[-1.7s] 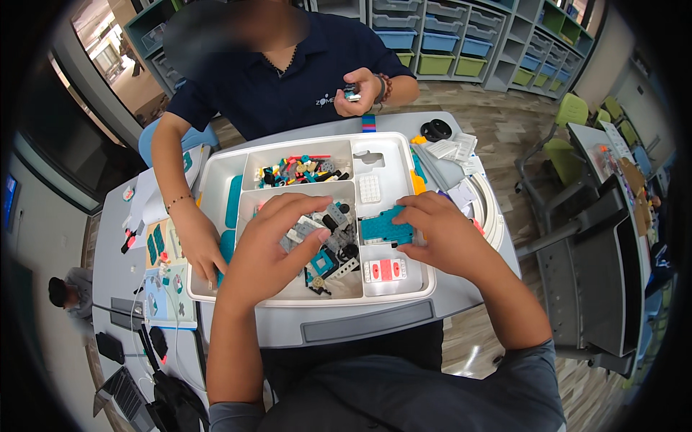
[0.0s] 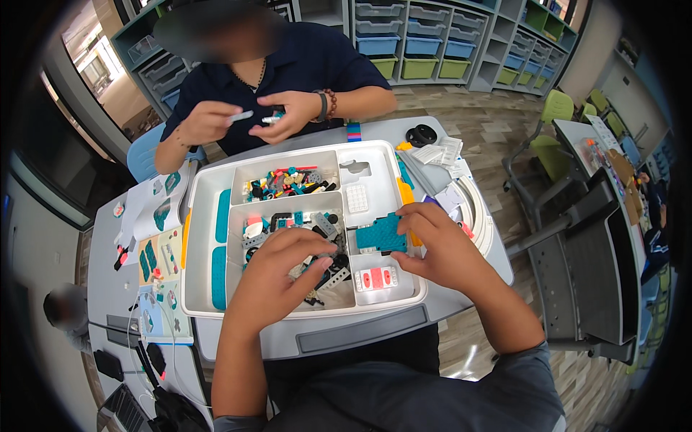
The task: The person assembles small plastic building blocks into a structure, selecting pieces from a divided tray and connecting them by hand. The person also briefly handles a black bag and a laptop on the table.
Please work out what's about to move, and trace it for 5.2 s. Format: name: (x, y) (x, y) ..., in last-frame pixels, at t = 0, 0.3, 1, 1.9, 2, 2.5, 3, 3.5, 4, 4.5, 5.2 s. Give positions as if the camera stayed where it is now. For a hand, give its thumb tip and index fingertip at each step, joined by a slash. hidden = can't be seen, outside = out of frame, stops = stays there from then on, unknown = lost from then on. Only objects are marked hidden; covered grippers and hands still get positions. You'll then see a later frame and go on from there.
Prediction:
large teal and white hub block: (381, 234) (385, 239) (376, 235) (395, 221) hidden hidden hidden hidden (369, 239) stops
small white and teal block module: (119, 210) (119, 210) (119, 210) (119, 210) (119, 210) (119, 210) (119, 210) (119, 210) (119, 210) (119, 210) (186, 242)
left hand: (325, 265)/(331, 249) (372, 259)/(374, 226) (358, 258)/(358, 227) (327, 251)/(335, 235) (325, 253)/(333, 237) (296, 278)/(310, 258) outside/(184, 424) outside outside (72, 265)/(74, 263) (135, 207)/(128, 203)
right hand: (400, 257)/(405, 236) (403, 261)/(407, 238) (396, 252)/(398, 233) (387, 234)/(392, 220) (386, 226)/(393, 217) (385, 217)/(387, 207) (461, 223)/(459, 216) (480, 244)/(480, 248) (480, 241)/(478, 243) (482, 240)/(479, 237) (489, 247)/(494, 247)

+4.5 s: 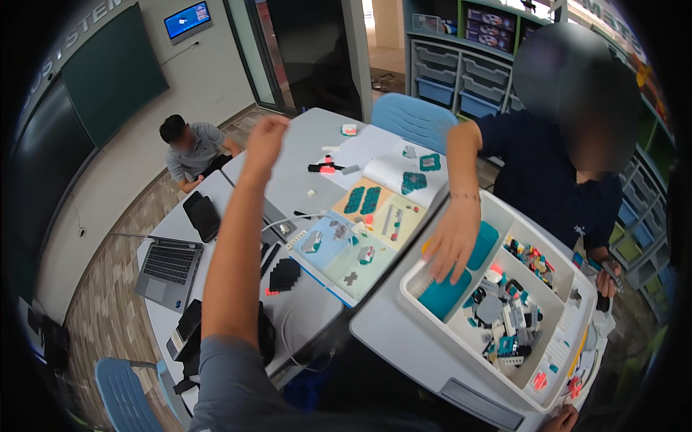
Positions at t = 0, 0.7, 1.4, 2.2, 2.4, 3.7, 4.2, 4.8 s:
small white and teal block module: (349, 130) (405, 220) (468, 345) (475, 375) (464, 376) (474, 383) (462, 378) (462, 373)
small pink brick: hidden hidden (510, 394) (512, 394) (495, 390) (499, 397) (498, 399) (479, 391)
tiny white brick: hidden hidden hidden (510, 387) (492, 383) (484, 376) hidden hidden
left hand: (284, 122)/(286, 123) (361, 142)/(356, 132) (506, 413)/(546, 375) (508, 403)/(519, 390) (490, 395)/(498, 387) (484, 396)/(499, 381) (488, 412)/(511, 390) (489, 391)/(483, 384)
right hand: (570, 404)/(568, 400) (570, 411)/(569, 414) (499, 408)/(549, 382) (484, 416)/(518, 388) (474, 412)/(505, 382) (512, 393)/(504, 374) (515, 389)/(499, 379) (519, 390)/(501, 376)

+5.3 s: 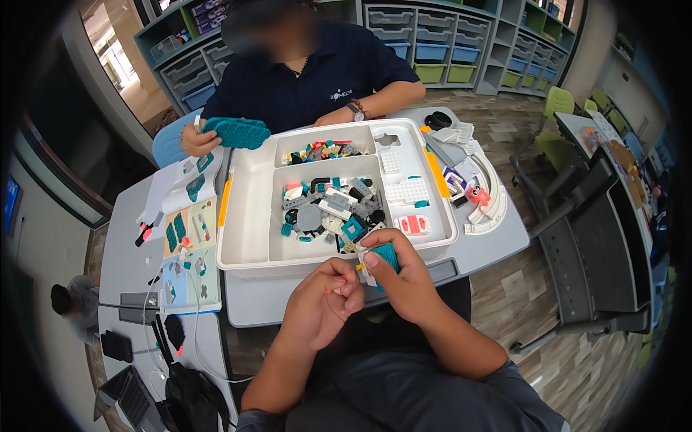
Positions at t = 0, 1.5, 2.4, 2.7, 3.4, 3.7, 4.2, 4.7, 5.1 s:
small white and teal block module: (379, 262) (447, 228) (452, 233) (427, 238) (365, 276) (428, 192) (387, 150) (388, 140) (387, 140)
left hand: (336, 272)/(344, 277) (303, 176)/(297, 175) (225, 245)/(230, 220) (201, 285)/(219, 290) (370, 302)/(353, 260) (374, 306)/(357, 267) (357, 309)/(353, 283) (354, 308)/(351, 283) (359, 308)/(361, 290)
right hand: (367, 257)/(366, 244) (440, 220)/(440, 214) (449, 220)/(446, 212) (452, 223)/(414, 202) (373, 296)/(379, 255) (421, 199)/(427, 171) (386, 127)/(394, 141) (391, 137)/(391, 132) (400, 143)/(392, 134)

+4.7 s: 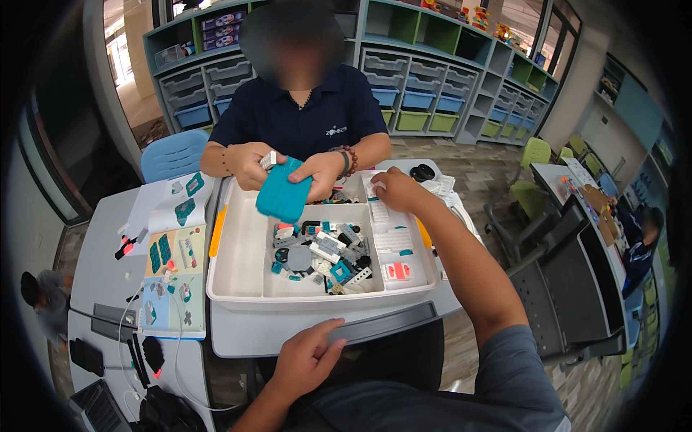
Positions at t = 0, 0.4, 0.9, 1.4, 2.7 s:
stacked teal baseplates: (283, 190) (283, 190) (283, 190) (283, 190) (192, 199)
left hand: (341, 344)/(339, 322) (345, 344)/(347, 328) (357, 344)/(359, 328) (358, 347)/(358, 332) (203, 233)/(185, 232)
right hand: (378, 186)/(378, 181) (386, 192)/(379, 183) (382, 199)/(380, 192) (391, 199)/(383, 192) (396, 254)/(393, 246)

